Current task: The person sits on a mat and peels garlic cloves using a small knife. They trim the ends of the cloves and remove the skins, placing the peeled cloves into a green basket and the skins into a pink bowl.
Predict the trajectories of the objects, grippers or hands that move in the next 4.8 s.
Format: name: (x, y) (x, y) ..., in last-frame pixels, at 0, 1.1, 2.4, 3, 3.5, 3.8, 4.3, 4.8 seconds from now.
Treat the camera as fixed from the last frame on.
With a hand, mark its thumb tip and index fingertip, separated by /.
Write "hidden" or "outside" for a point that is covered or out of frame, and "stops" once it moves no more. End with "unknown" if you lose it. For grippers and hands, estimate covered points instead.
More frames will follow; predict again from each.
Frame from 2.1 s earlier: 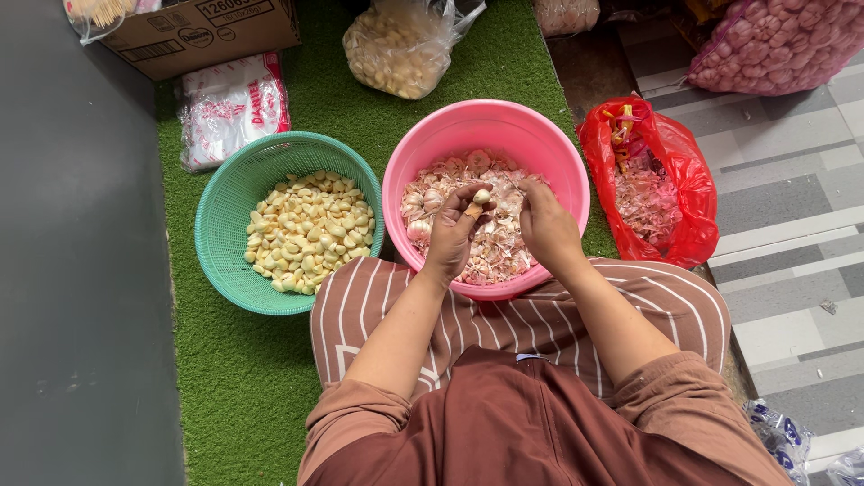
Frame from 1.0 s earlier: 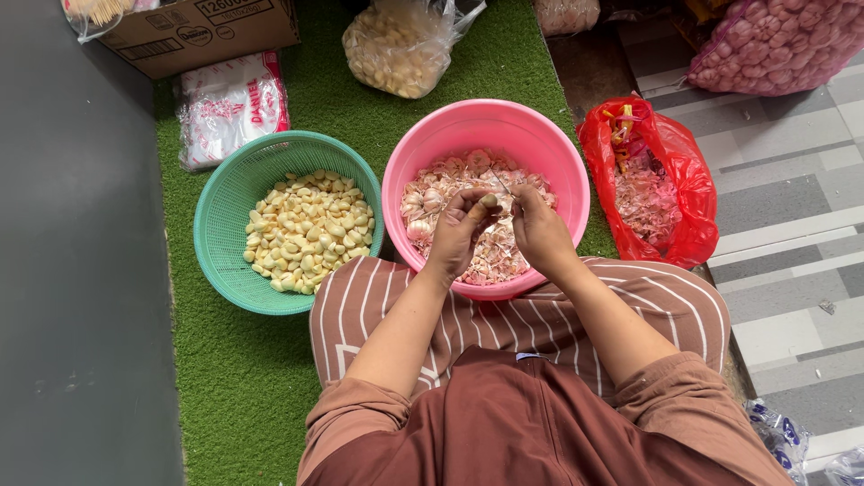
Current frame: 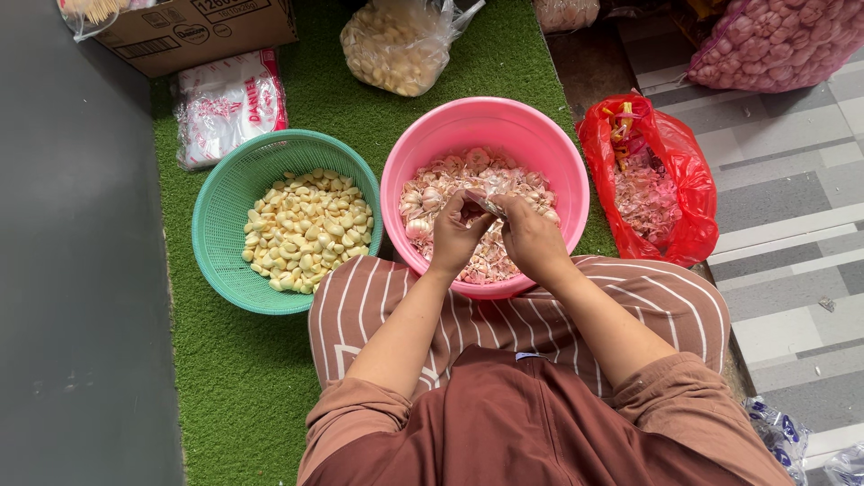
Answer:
small knife: (494, 209) (533, 196) (499, 211) (491, 211) (511, 195) (496, 211) (502, 208) (504, 207)
left hand: (492, 216)/(485, 199) (469, 200)/(480, 181) (480, 206)/(478, 195) (479, 210)/(471, 195) (477, 207)/(479, 198) (479, 205)/(480, 197) (477, 205)/(481, 198) (475, 203)/(481, 187)
right hand: (508, 226)/(497, 198) (522, 206)/(521, 193) (507, 228)/(506, 184) (501, 227)/(497, 203) (516, 213)/(517, 184) (511, 229)/(500, 193) (510, 228)/(502, 197) (508, 223)/(505, 196)

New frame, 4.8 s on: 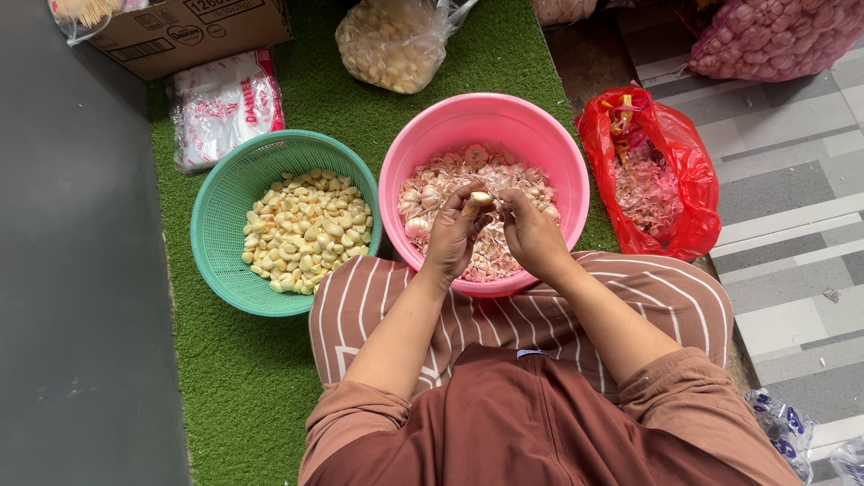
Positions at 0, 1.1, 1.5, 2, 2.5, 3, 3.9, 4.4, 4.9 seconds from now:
small knife: (504, 205) (507, 193) (522, 194) (516, 210) (512, 206) (507, 205) (484, 221) (529, 193) (509, 206)
garlic clove: (481, 198) (482, 199) (428, 180) hidden hidden hidden hidden hidden hidden
garlic clove: hidden hidden hidden hidden (456, 223) (485, 212) (469, 219) (489, 234) (493, 211)
left hand: (474, 202)/(480, 186) (469, 203)/(479, 193) (424, 185)/(435, 187) (360, 182)/(339, 175) (457, 232)/(455, 216) (479, 208)/(485, 203) (457, 205)/(469, 213) (496, 230)/(485, 222) (499, 222)/(492, 196)
right hand: (507, 221)/(504, 195) (513, 210)/(512, 190) (520, 208)/(517, 191) (506, 214)/(509, 213) (509, 221)/(510, 211) (490, 223)/(490, 202) (476, 226)/(481, 216) (504, 203)/(510, 192) (501, 217)/(504, 197)

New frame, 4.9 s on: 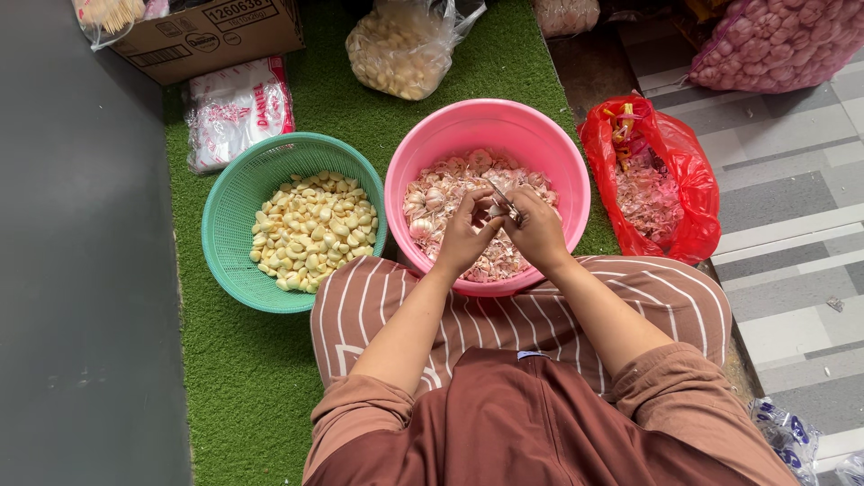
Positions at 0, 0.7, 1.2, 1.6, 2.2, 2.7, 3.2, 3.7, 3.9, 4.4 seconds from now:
small knife: (509, 205) (497, 209) (516, 201) (501, 203) (513, 196) (514, 198) (509, 200) (544, 180) (530, 190) (519, 204)
garlic clove: (494, 211) (483, 209) (491, 199) (487, 209) (473, 197) (482, 206) (484, 207) (484, 205) (479, 198) (494, 210)
left hand: (500, 221)/(493, 196) (484, 207)/(487, 209) (490, 212)/(487, 190) (493, 219)/(480, 197) (468, 199)/(482, 188) (478, 205)/(483, 203) (473, 202)/(490, 201) (484, 209)/(487, 200) (472, 201)/(476, 189) (493, 221)/(489, 197)
right hand: (502, 216)/(504, 197) (504, 222)/(502, 205) (507, 209)/(509, 201) (502, 222)/(501, 213) (509, 209)/(512, 203) (511, 208)/(514, 201) (508, 217)/(507, 212) (535, 188)/(529, 179) (521, 201)/(518, 203) (499, 214)/(499, 209)

